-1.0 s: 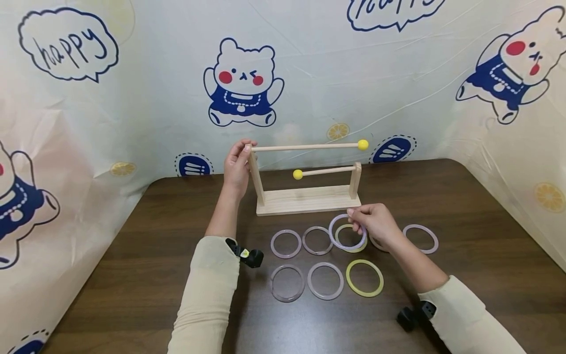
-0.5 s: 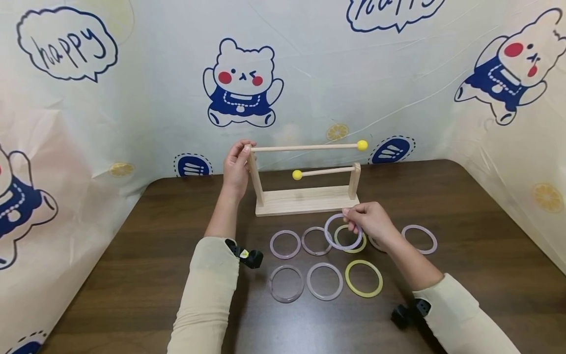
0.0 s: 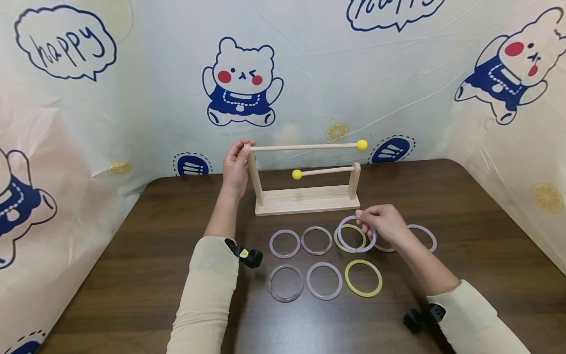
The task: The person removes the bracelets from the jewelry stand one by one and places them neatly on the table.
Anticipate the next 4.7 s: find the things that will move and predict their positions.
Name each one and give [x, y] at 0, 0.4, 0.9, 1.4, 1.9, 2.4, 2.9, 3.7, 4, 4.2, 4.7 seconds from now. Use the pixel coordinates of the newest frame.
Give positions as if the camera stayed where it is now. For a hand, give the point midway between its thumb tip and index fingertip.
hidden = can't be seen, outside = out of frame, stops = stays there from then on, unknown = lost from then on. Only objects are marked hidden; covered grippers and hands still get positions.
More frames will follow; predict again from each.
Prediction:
light purple bracelet: [356, 235] [361, 237] [368, 241] [374, 248] [384, 253] [397, 264] [405, 273] stops
right hand: [350, 219] [354, 221] [360, 226] [365, 231] [373, 236] [383, 247] [389, 257] [388, 259] stops

